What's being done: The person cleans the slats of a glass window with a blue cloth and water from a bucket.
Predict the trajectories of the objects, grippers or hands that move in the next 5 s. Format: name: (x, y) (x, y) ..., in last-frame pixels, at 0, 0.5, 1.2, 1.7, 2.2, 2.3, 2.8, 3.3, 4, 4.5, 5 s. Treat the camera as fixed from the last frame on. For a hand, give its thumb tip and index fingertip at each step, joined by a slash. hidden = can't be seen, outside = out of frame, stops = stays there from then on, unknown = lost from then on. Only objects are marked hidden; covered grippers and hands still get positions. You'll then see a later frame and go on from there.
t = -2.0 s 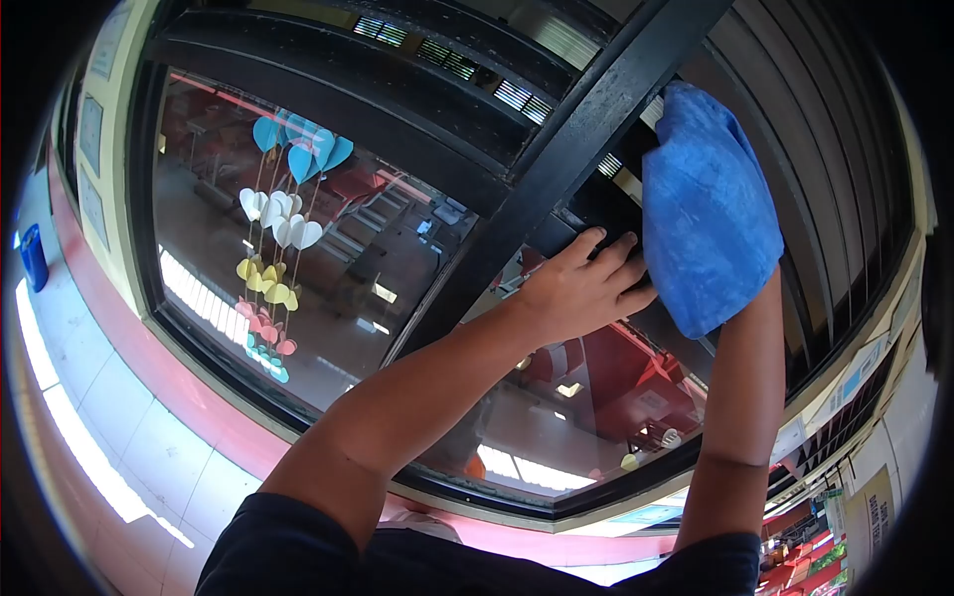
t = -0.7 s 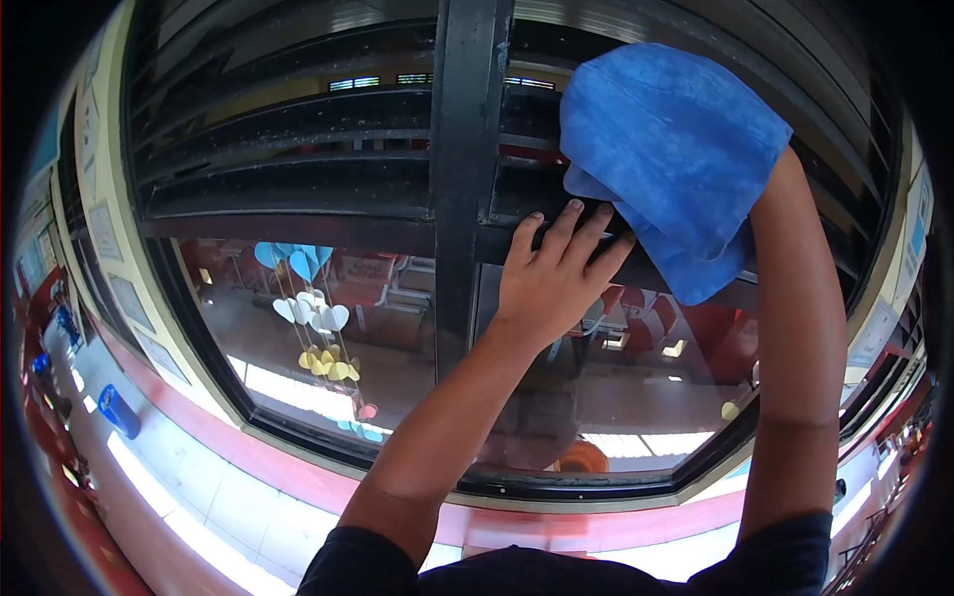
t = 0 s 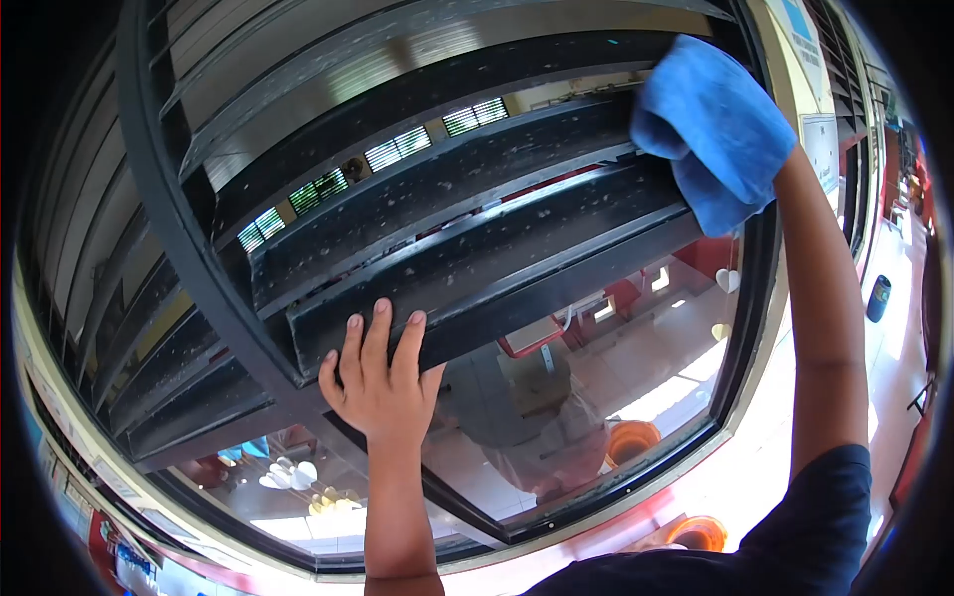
blue cloth: (713, 131) (801, 387) (772, 415) (756, 478) (743, 498) (738, 507) (750, 508) (715, 553) (703, 540) (688, 552) (694, 546)
left hand: (441, 349)/(409, 319) (438, 343)/(402, 320) (503, 361)/(435, 315) (648, 491)/(657, 470) (693, 463)/(702, 455) (712, 463)/(717, 468) (742, 460)/(739, 471) (694, 528)/(693, 523) (686, 543)/(689, 540) (679, 555)/(687, 549) (685, 546)/(686, 547)
right hand: (672, 110)/(662, 83) (826, 381)/(815, 366) (795, 406)/(787, 397) (752, 458)/(763, 452) (790, 478)/(760, 470) (782, 476)/(761, 472) (774, 515)/(764, 506) (734, 563)/(730, 561) (696, 557)/(696, 556) (684, 558)/(687, 556) (692, 554)/(692, 551)

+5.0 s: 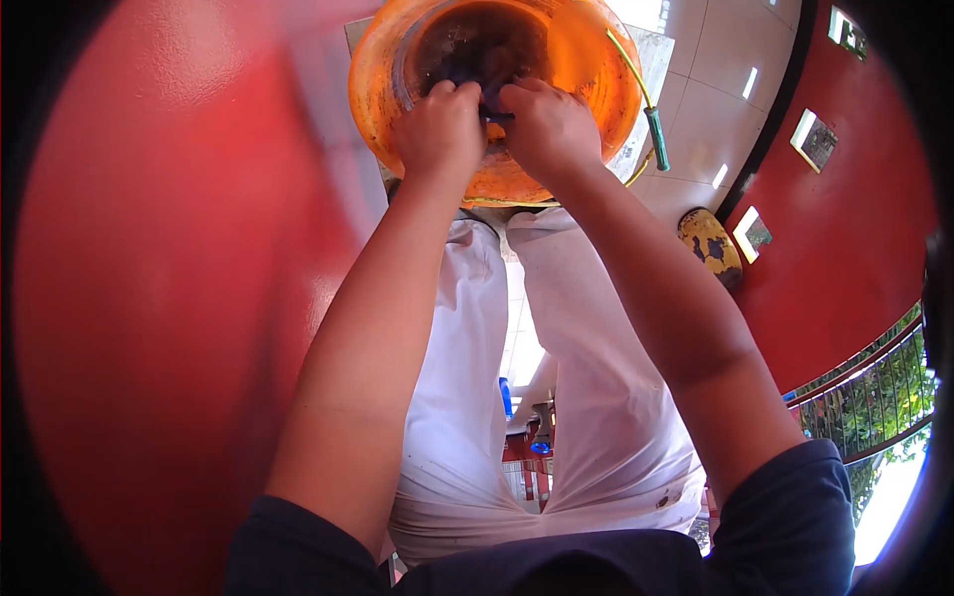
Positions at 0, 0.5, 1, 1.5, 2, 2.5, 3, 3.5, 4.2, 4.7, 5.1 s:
blue cloth: (486, 82) (471, 63) (486, 109) (506, 154) (478, 178) (524, 109) (495, 66) (482, 112) (497, 124) (515, 170) (539, 207)
left hand: (467, 112)/(471, 105) (477, 115)/(481, 97) (470, 105)/(458, 93) (484, 172)/(492, 143) (438, 155)/(442, 129) (483, 129)/(448, 94) (474, 112)/(474, 83) (463, 93)/(449, 86) (506, 198)/(497, 182) (416, 177)/(389, 154) (471, 247)/(478, 230)
right hand: (514, 115)/(504, 105) (504, 117)/(498, 100) (514, 131)/(501, 119) (518, 168)/(544, 143) (557, 123)/(541, 141) (555, 127)/(555, 140) (486, 117)/(479, 80) (509, 124)/(490, 109) (540, 108)/(542, 103) (540, 261)/(545, 251) (584, 285)/(589, 276)

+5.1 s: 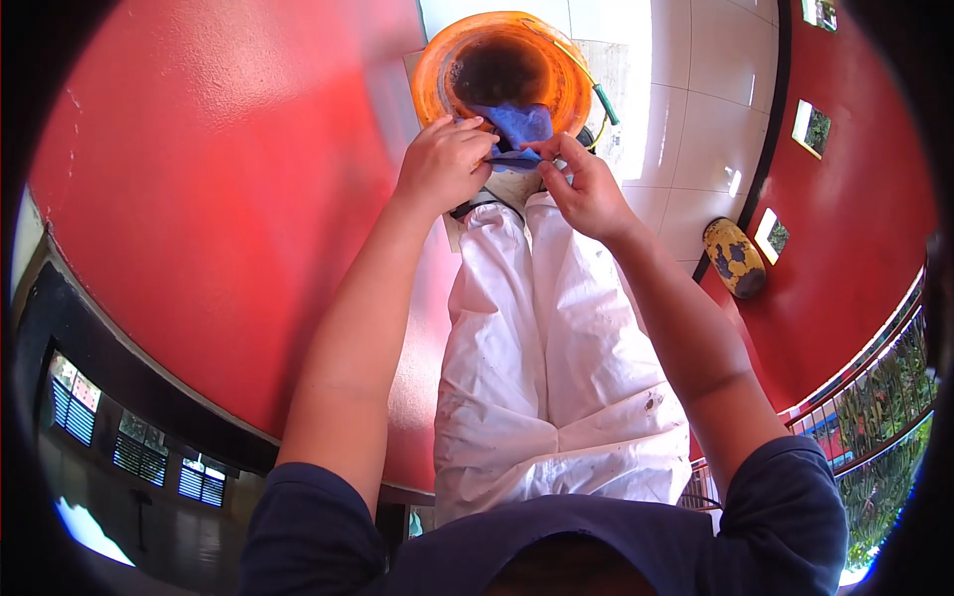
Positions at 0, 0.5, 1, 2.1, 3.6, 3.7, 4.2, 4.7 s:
blue cloth: (514, 131) (494, 162) (498, 148) (546, 149) (524, 188) (513, 171) (512, 136) (517, 156)
left hand: (484, 163)/(486, 151) (476, 212)/(480, 191) (491, 210)/(491, 189) (526, 172)/(518, 142) (487, 155)/(510, 156) (475, 158)/(508, 164) (531, 151)/(533, 150) (484, 183)/(551, 176)
right hand: (543, 166)/(545, 161) (537, 202)/(524, 186) (549, 198)/(544, 179) (545, 202)/(545, 176) (606, 230)/(588, 219) (610, 160)/(597, 143) (550, 95)/(571, 77) (579, 114)/(504, 74)

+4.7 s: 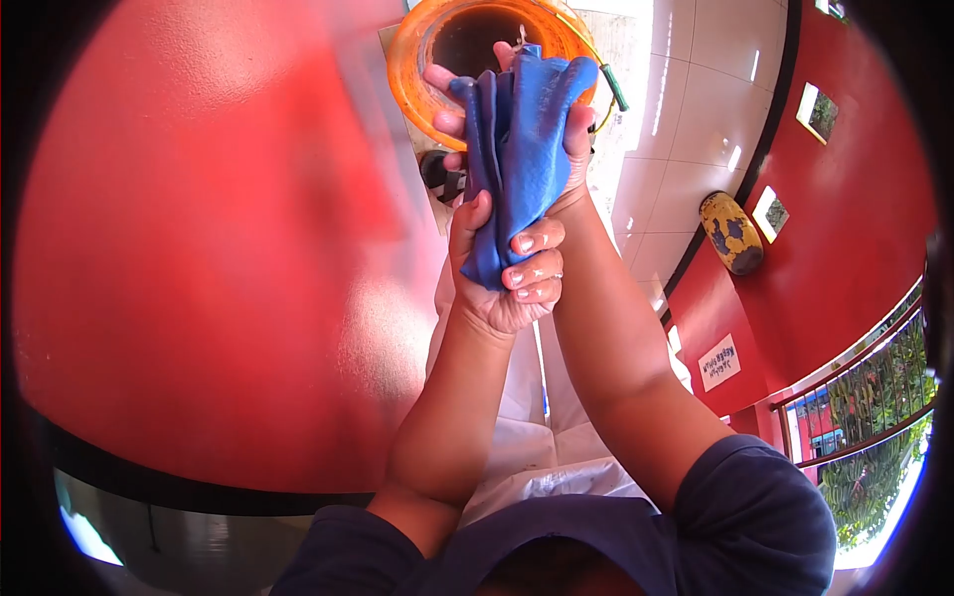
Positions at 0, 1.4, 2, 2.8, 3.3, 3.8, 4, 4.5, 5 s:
blue cloth: (514, 156) (507, 132) (502, 159) (507, 145) (510, 101) (511, 93) (508, 97) (502, 368) hidden
left hand: (472, 192)/(557, 183) (535, 158)/(523, 147) (476, 198)/(539, 168) (545, 167)/(528, 154) (520, 125)/(506, 126) (513, 127)/(493, 116) (508, 133)/(487, 120) (525, 407)/(468, 332) unknown
right hand: (597, 106)/(497, 47) (483, 89)/(516, 88) (589, 112)/(476, 81) (461, 70)/(492, 72) (483, 53)/(493, 54) (487, 54)/(497, 55) (479, 57)/(493, 53) (546, 386)/(542, 351) unknown

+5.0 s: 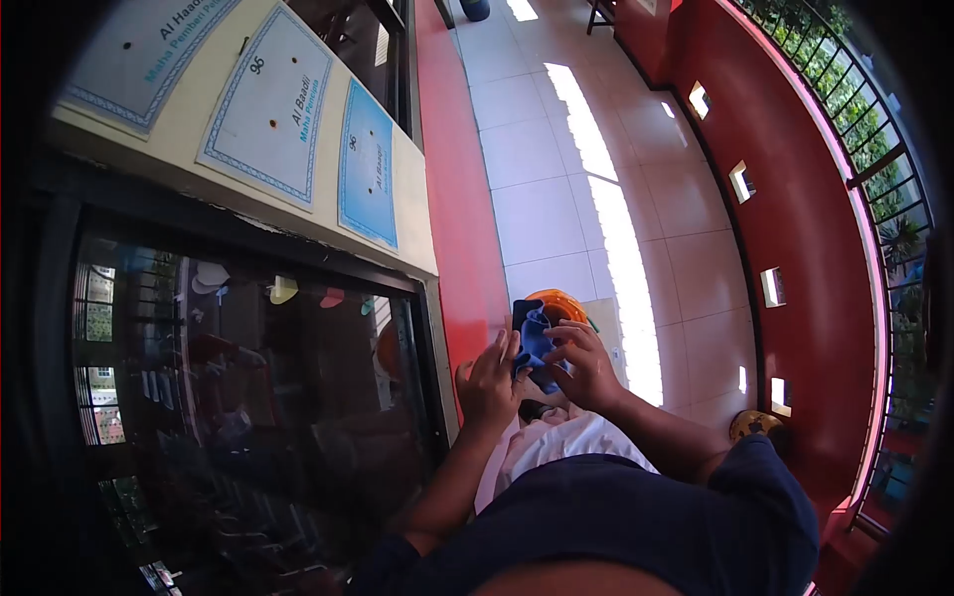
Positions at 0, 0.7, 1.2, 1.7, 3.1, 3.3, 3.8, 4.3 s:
blue cloth: (532, 343) (466, 417) (424, 458) (401, 429) (481, 362) (551, 364) (574, 320) hidden
left hand: (528, 370)/(516, 342) (418, 389)/(415, 371) (399, 428)/(411, 355) (284, 365)/(267, 341) (417, 381)/(395, 326) (451, 346)/(426, 346) (758, 561)/(788, 534) unknown
right hand: (550, 368)/(551, 359) (452, 319)/(455, 298) (429, 404)/(433, 392) (510, 177)/(538, 175) (460, 426)/(397, 266) (603, 382)/(512, 229) (446, 216)/(439, 136) unknown

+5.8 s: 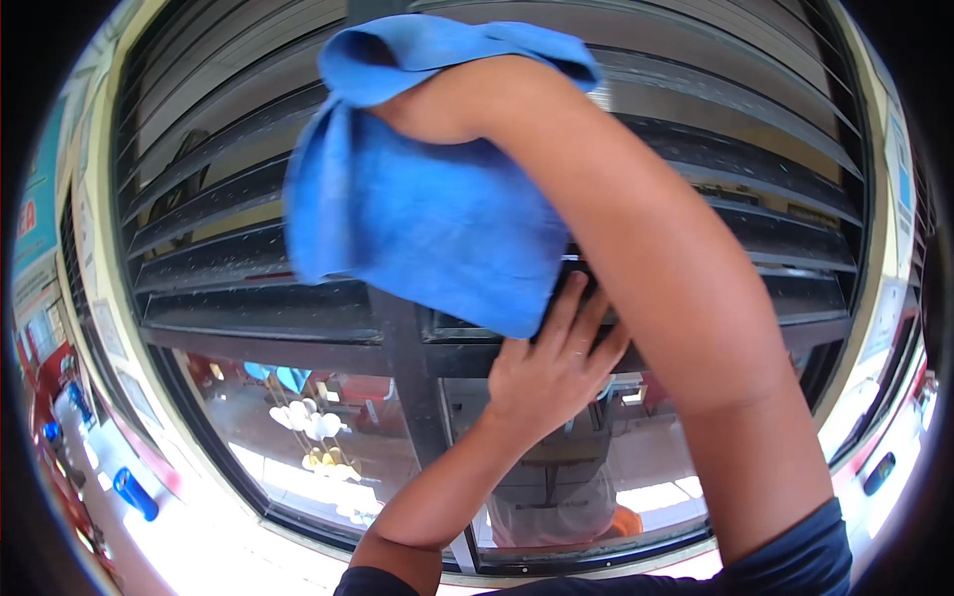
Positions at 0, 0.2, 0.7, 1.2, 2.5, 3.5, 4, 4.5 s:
blue cloth: (432, 186) (513, 172) (506, 159) (493, 166) (465, 177) (464, 148) (473, 180) (613, 166)
left hand: (603, 357)/(618, 318) (597, 376)/(630, 316) (609, 362)/(639, 320) (613, 357)/(629, 324) (608, 363)/(625, 326) (610, 360)/(626, 324) (606, 361)/(620, 327) (606, 367)/(634, 325)
right hand: (358, 94)/(374, 73) (479, 97)/(487, 63) (456, 97)/(475, 68) (394, 111)/(435, 86) (382, 177)/(435, 101) (391, 170)/(406, 83) (402, 174)/(404, 94) (597, 107)/(598, 77)

